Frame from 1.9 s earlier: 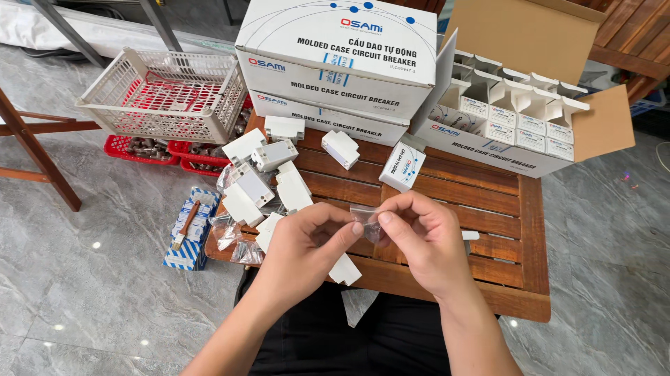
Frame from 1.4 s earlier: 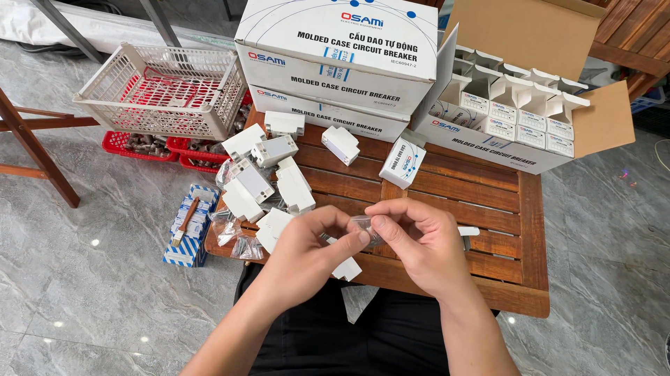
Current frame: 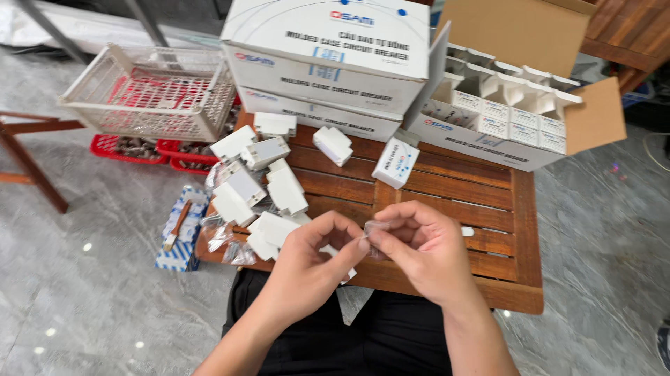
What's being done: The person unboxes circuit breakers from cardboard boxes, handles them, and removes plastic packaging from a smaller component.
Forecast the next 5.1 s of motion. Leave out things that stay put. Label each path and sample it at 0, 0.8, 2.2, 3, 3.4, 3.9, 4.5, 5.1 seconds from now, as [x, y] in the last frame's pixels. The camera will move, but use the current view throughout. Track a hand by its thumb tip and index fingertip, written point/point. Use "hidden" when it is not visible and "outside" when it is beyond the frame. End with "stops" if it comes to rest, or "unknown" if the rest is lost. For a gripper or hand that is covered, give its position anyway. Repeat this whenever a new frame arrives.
small clear bag of screws: [373, 238] [418, 285] hidden hidden hidden hidden hidden hidden
small white OSAMI box: [466, 232] [466, 232] [471, 234] [464, 235] [460, 236] [463, 238] [519, 140] [471, 109]
left hand: [367, 244]/[363, 245] [420, 287]/[424, 285] [438, 253]/[438, 241] [437, 244]/[445, 236] [425, 246]/[440, 239] [433, 247]/[447, 247] [429, 261]/[432, 247] [410, 297]/[411, 288]
right hand: [371, 238]/[377, 221] [424, 289]/[422, 284] [465, 255]/[457, 245] [459, 248]/[461, 236] [454, 253]/[460, 240] [460, 255]/[456, 248] [527, 155]/[544, 125] [483, 126]/[459, 115]

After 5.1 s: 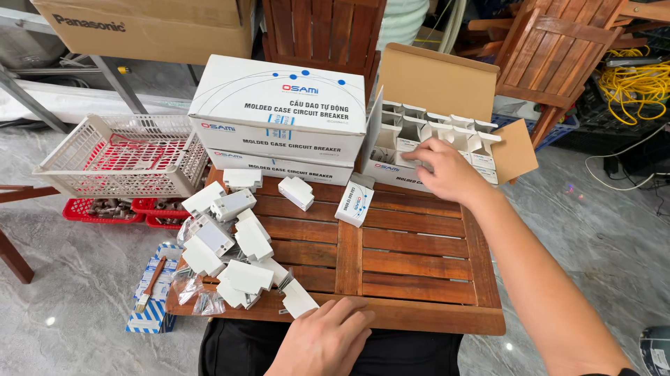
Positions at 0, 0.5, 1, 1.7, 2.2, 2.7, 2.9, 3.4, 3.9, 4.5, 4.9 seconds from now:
small white OSAMI box: [355, 203] [355, 203] [345, 258] [351, 246] stops
white circuit breaker: [252, 239] [252, 239] [252, 239] [307, 241] [389, 262] [381, 257] [377, 266] [373, 256] [380, 251] [379, 257] [372, 264]
left hand: [367, 329]/[367, 320] [370, 335]/[365, 336] [308, 293]/[307, 291] [319, 266]/[307, 214] [383, 280]/[369, 229] [374, 271]/[376, 235] [362, 270]/[378, 245] [367, 256]/[360, 231] [375, 265]/[373, 239] [383, 284]/[377, 247] [376, 273]/[374, 237]
right hand: [422, 167]/[402, 159] [341, 238]/[363, 183] [365, 281]/[346, 243] [381, 290]/[380, 267] [401, 277]/[390, 249] [392, 275]/[384, 241] [394, 269]/[385, 232] [378, 277]/[389, 275] [375, 274]/[379, 241] [401, 263]/[380, 239] [377, 286]/[380, 242]

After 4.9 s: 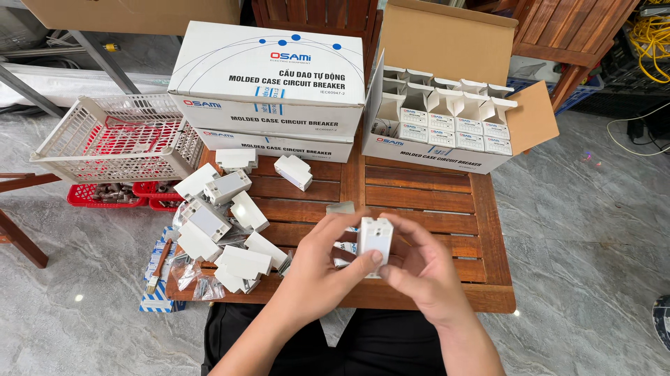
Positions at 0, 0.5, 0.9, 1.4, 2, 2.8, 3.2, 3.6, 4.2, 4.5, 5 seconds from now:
white circuit breaker: [374, 244] [378, 248] [378, 236] [385, 247] [359, 242] [372, 252] [371, 250] [376, 258] [373, 248] [373, 235] [384, 247]
left hand: [377, 254]/[375, 215] [385, 262]/[370, 215] [385, 272]/[370, 203] [390, 266]/[391, 225] [349, 246]/[372, 217] [356, 231]/[384, 222] [354, 230]/[385, 227] [361, 233]/[387, 245] [356, 227]/[388, 227] [371, 246]/[355, 203] [391, 279]/[385, 218]
right hand: [378, 267]/[382, 220] [375, 263]/[383, 226] [381, 259]/[376, 221] [376, 266]/[382, 225] [365, 279]/[368, 235] [366, 275]/[373, 244] [366, 273]/[375, 268] [378, 262]/[381, 251] [368, 271]/[378, 268] [376, 257]/[379, 231] [414, 258]/[389, 227]

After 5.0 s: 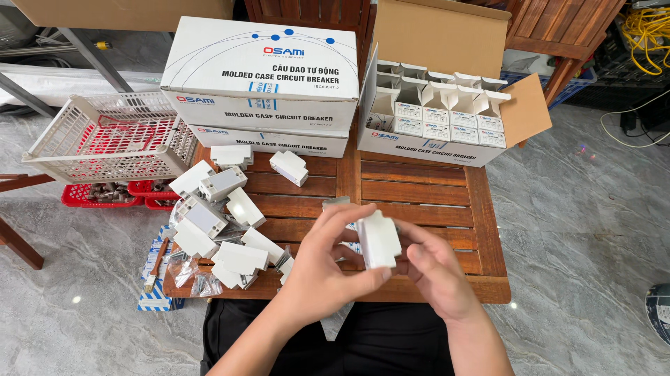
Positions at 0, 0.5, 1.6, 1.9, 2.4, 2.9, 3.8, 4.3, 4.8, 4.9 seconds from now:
small white OSAMI box: [343, 223] [343, 223] [343, 223] [343, 223] [348, 226] [368, 219] [367, 238] [369, 245] [352, 253] [348, 253]
white circuit breaker: [379, 240] [387, 242] [379, 241] [384, 246] [392, 246] [423, 246] [398, 250] [373, 251] [359, 249] [357, 250]
left hand: [386, 271]/[380, 212] [389, 263]/[380, 214] [370, 257]/[370, 226] [364, 252]/[373, 225] [349, 238]/[332, 211] [359, 244]/[358, 222] [357, 263]/[367, 232] [358, 267]/[366, 236] [279, 283]/[282, 277] [211, 291]/[215, 279]
right hand: [409, 250]/[384, 221] [385, 264]/[395, 228] [377, 264]/[382, 235] [378, 265]/[387, 233] [389, 264]/[400, 233] [425, 267]/[434, 229] [404, 262]/[398, 234] [387, 260]/[375, 246] [364, 265]/[357, 258] [363, 262]/[356, 258]

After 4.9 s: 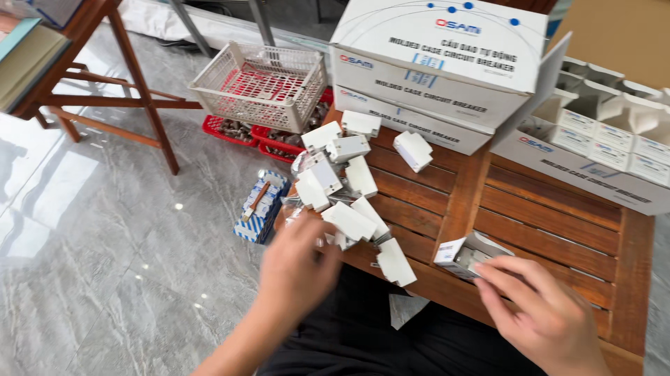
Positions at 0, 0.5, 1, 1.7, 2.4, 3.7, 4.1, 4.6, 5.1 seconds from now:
small white OSAMI box: [468, 258] [473, 257] [473, 257] [473, 257] [473, 257] [481, 254] [479, 259] [475, 259] [479, 255]
white circuit breaker: [473, 258] [479, 261] [479, 261] [479, 261] [479, 261] [487, 262] hidden hidden hidden
small clear bag of screws: [292, 212] [288, 210] [409, 250] [471, 304] [467, 294] hidden hidden hidden hidden
left hand: [326, 243]/[333, 235] [283, 218]/[279, 217] [406, 247]/[409, 250] [462, 311]/[468, 302] [467, 286]/[465, 290] [460, 262]/[466, 252] [458, 263]/[451, 265] [466, 258]/[471, 252] [462, 266]/[472, 253]
right hand: [484, 274]/[480, 267] [453, 279]/[451, 280] [410, 278]/[409, 253] [468, 297]/[472, 290] [460, 311]/[467, 284] [512, 267]/[510, 256] [482, 270]/[481, 250] [484, 270]/[485, 255] [479, 272]/[481, 254]

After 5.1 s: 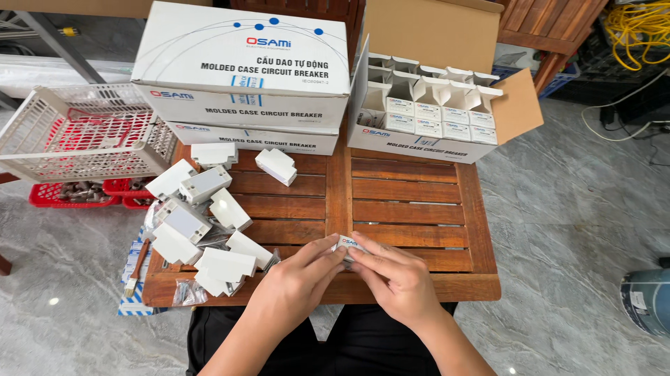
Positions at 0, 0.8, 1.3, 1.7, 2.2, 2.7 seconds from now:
left hand: [338, 267]/[342, 252] [332, 264]/[337, 255] [334, 263]/[335, 256] [335, 268]/[334, 264] [336, 266]/[337, 253] [337, 266]/[340, 260]
right hand: [355, 266]/[350, 251] [348, 269]/[348, 256] [357, 262]/[352, 253] [357, 272]/[352, 262] [362, 268]/[359, 265] [356, 273]/[357, 240]

